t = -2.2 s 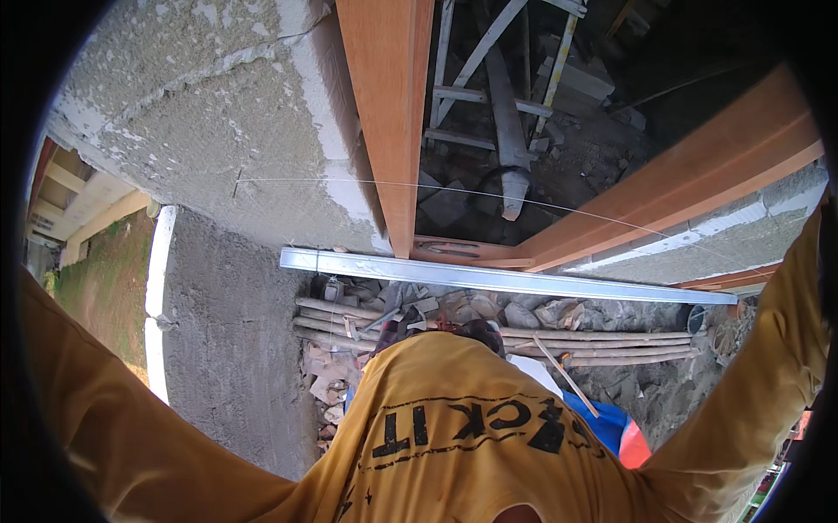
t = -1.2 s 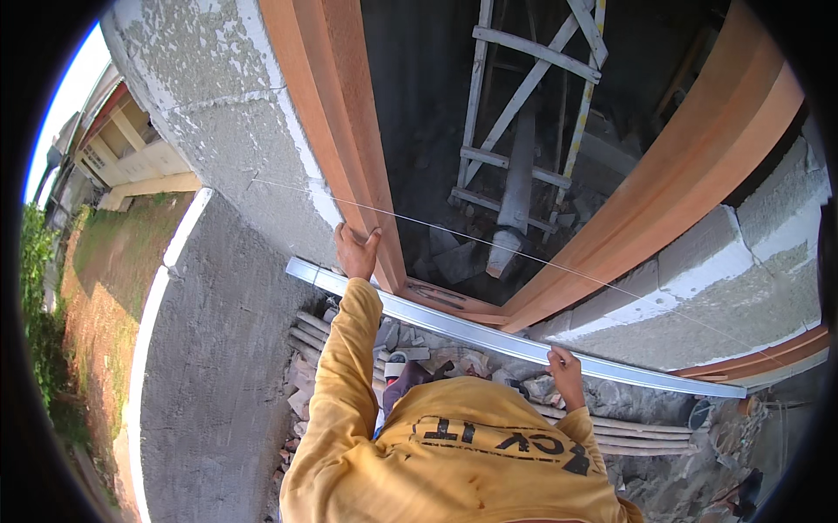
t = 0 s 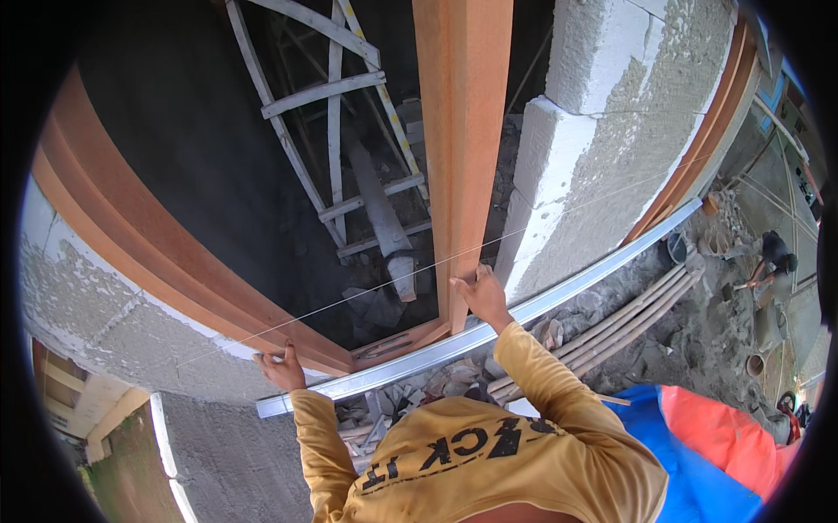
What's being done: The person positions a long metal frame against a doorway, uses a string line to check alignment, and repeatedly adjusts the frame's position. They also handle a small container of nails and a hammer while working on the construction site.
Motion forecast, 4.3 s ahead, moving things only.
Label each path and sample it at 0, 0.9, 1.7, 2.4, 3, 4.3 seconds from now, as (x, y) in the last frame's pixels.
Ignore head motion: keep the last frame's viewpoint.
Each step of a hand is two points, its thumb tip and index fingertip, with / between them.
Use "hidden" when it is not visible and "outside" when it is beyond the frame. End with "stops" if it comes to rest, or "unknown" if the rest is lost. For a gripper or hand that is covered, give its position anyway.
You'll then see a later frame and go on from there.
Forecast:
wooden window frame: (461, 144) (421, 2) (431, 12) (475, 209) stops
left hand: (289, 344)/(271, 350) (284, 339)/(268, 346) (288, 350)/(271, 354) (407, 443)/(402, 451) (407, 447)/(409, 452) (309, 357)/(295, 356)
right hand: (456, 281)/(476, 268) (459, 287)/(474, 266) (473, 297)/(475, 276) (534, 363)/(539, 365) (503, 339)/(505, 337) (504, 404)/(509, 410)

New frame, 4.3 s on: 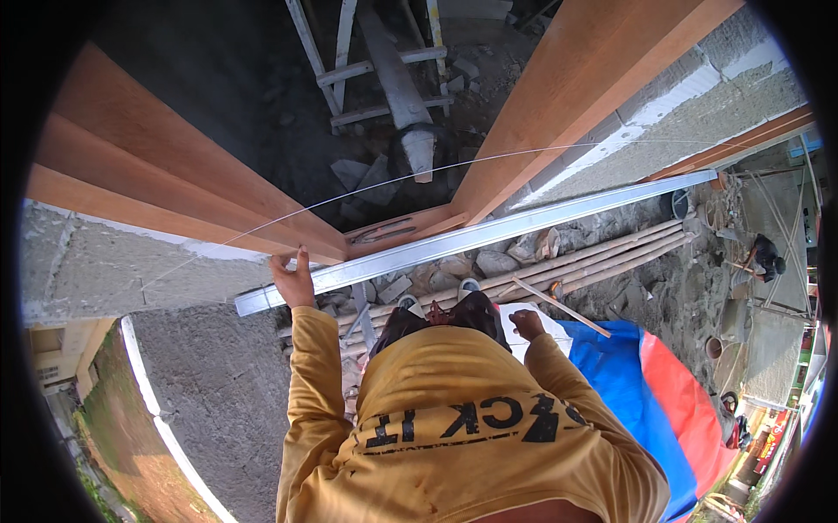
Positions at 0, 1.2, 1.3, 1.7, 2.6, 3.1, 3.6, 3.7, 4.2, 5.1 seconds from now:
thin piece of tie wire: hidden (411, 130) (412, 130) (417, 132) (412, 91) (429, 59) (382, 255) (381, 260) (404, 186) (494, 253)
left hand: (305, 248)/(287, 247) (412, 416)/(414, 420) (411, 415)/(413, 418) (405, 413)/(407, 415) (396, 394)/(394, 398) (375, 333)/(377, 334) (357, 214)/(367, 215) (351, 212)/(359, 212) (409, 195)/(418, 194) (498, 253)/(503, 258)
right hand: (509, 314)/(511, 320) (420, 132)/(420, 132) (420, 131)/(420, 131) (419, 137)/(423, 136) (422, 86)/(425, 87) (433, 69)/(432, 67) (437, 305)/(429, 294) (460, 326)/(452, 316) (519, 320)/(516, 308) (543, 317)/(539, 307)

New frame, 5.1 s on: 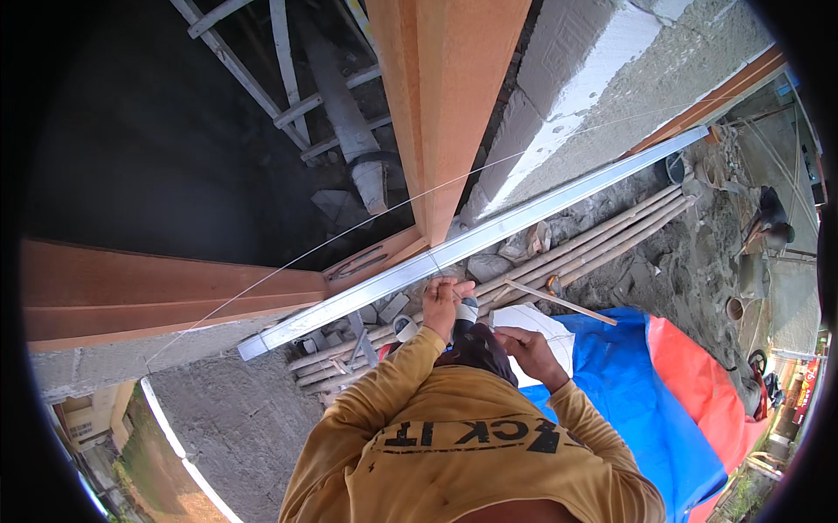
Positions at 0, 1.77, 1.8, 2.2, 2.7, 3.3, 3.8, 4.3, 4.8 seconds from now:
thin piece of tie wire: (445, 281) (434, 215) (433, 216) (390, 220) (400, 219) (395, 216) (432, 249) (437, 250) (428, 255)
left hand: (450, 280)/(458, 283) (404, 206)/(410, 193) (401, 206)/(406, 192) (386, 213)/(387, 214) (402, 220)/(402, 217) (395, 209)/(396, 209) (413, 233)/(417, 237) (419, 233)/(423, 239) (407, 231)/(406, 229)
right hand: (504, 341)/(501, 329) (457, 239)/(459, 231) (461, 241)/(463, 233) (491, 271)/(490, 268) (485, 267)/(482, 263) (480, 259)/(478, 253) (477, 262)/(484, 254) (450, 264)/(453, 259) (451, 266)/(453, 262)

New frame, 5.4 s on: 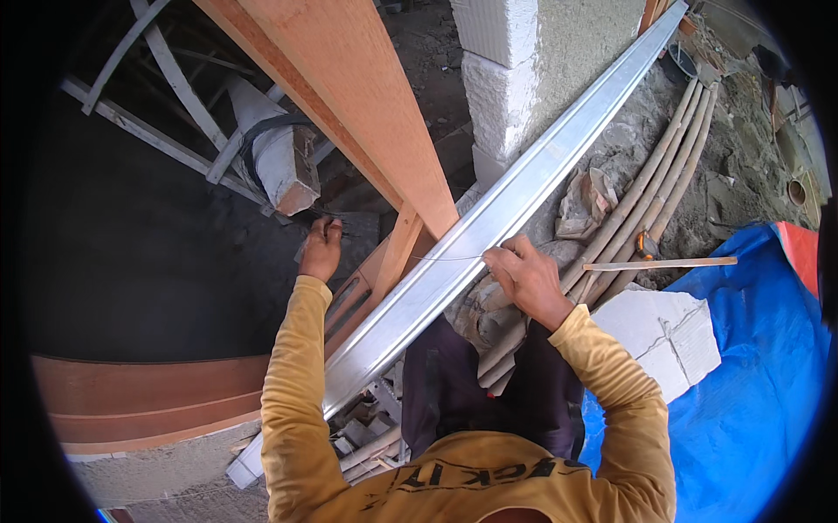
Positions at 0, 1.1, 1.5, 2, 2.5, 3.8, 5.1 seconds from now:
thin piece of tie wire: (427, 258) (442, 253) (442, 260) (440, 258) (461, 261) (472, 313) (487, 264)
left hand: (338, 223)/(329, 219) (368, 206)/(374, 205) (385, 219)/(390, 221) (386, 220)/(396, 222) (430, 278)/(425, 252) (477, 331)/(502, 319) (604, 309)/(607, 297)
right hand: (493, 266)/(492, 257) (493, 264)/(494, 255) (487, 275)/(491, 256) (479, 274)/(482, 263) (515, 280)/(518, 272) (520, 226)/(517, 230) (505, 291)/(509, 261)

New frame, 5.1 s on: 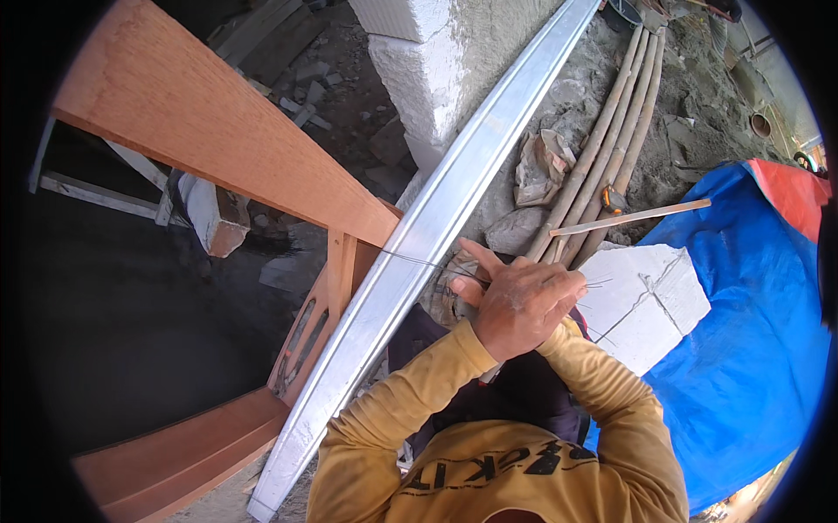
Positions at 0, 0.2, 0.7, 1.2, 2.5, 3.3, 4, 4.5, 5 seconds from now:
thin piece of tie wire: (436, 265) (430, 269) (426, 267) (424, 266) (421, 263) (422, 262) (434, 260) (410, 256) (410, 256)
left hand: (574, 294)/(576, 279) (566, 314)/(569, 297) (445, 268)/(464, 256) (454, 257)/(472, 251) (465, 290)/(473, 296) (466, 267)/(473, 254) (462, 303)/(446, 275) (285, 369)/(275, 360) (211, 456)/(191, 493)
right hand: (463, 289)/(462, 254) (467, 285)/(461, 264) (476, 264)/(461, 280) (476, 290)/(474, 287) (471, 247)/(472, 248) (474, 266)/(464, 252) (467, 255)/(465, 257) (491, 165)/(483, 156) (297, 160)/(305, 100)

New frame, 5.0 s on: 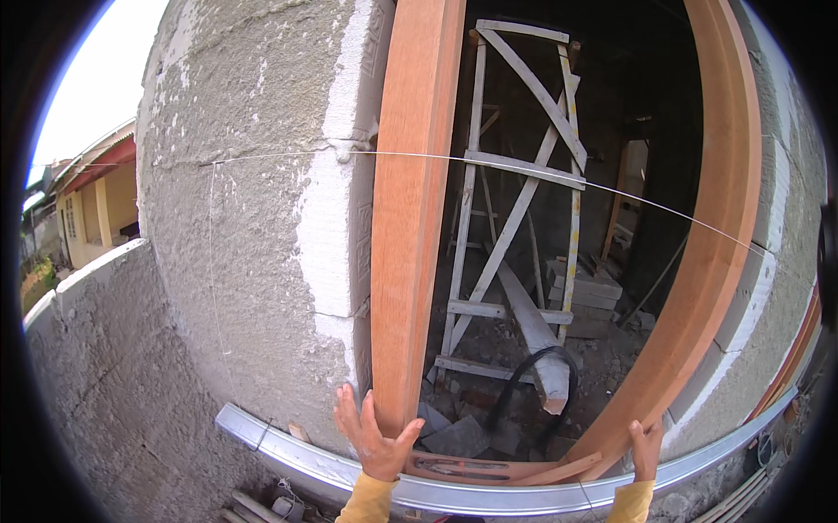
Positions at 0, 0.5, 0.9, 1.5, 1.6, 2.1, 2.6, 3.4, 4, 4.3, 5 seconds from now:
wooden window frame: (720, 229) (701, 252) (702, 250) (688, 329) (674, 341) (656, 366) (652, 380) (675, 369) (639, 372) (627, 372) (615, 380)
left hand: (416, 422)/(367, 394) (387, 410)/(354, 391) (421, 410)/(362, 378) (398, 403)/(368, 381) (399, 406)/(366, 383) (396, 413)/(361, 388) (395, 465)/(374, 448) (392, 463)/(372, 456) (385, 460)/(365, 455) (384, 457)/(365, 454) (377, 455)/(360, 450)
right hand: (635, 423)/(644, 407) (619, 420)/(637, 410) (623, 426)/(642, 413) (631, 422)/(643, 415) (629, 424)/(641, 418) (633, 419)/(642, 418) (636, 420)/(646, 419) (699, 471)/(688, 456) (694, 516)/outside outside outside

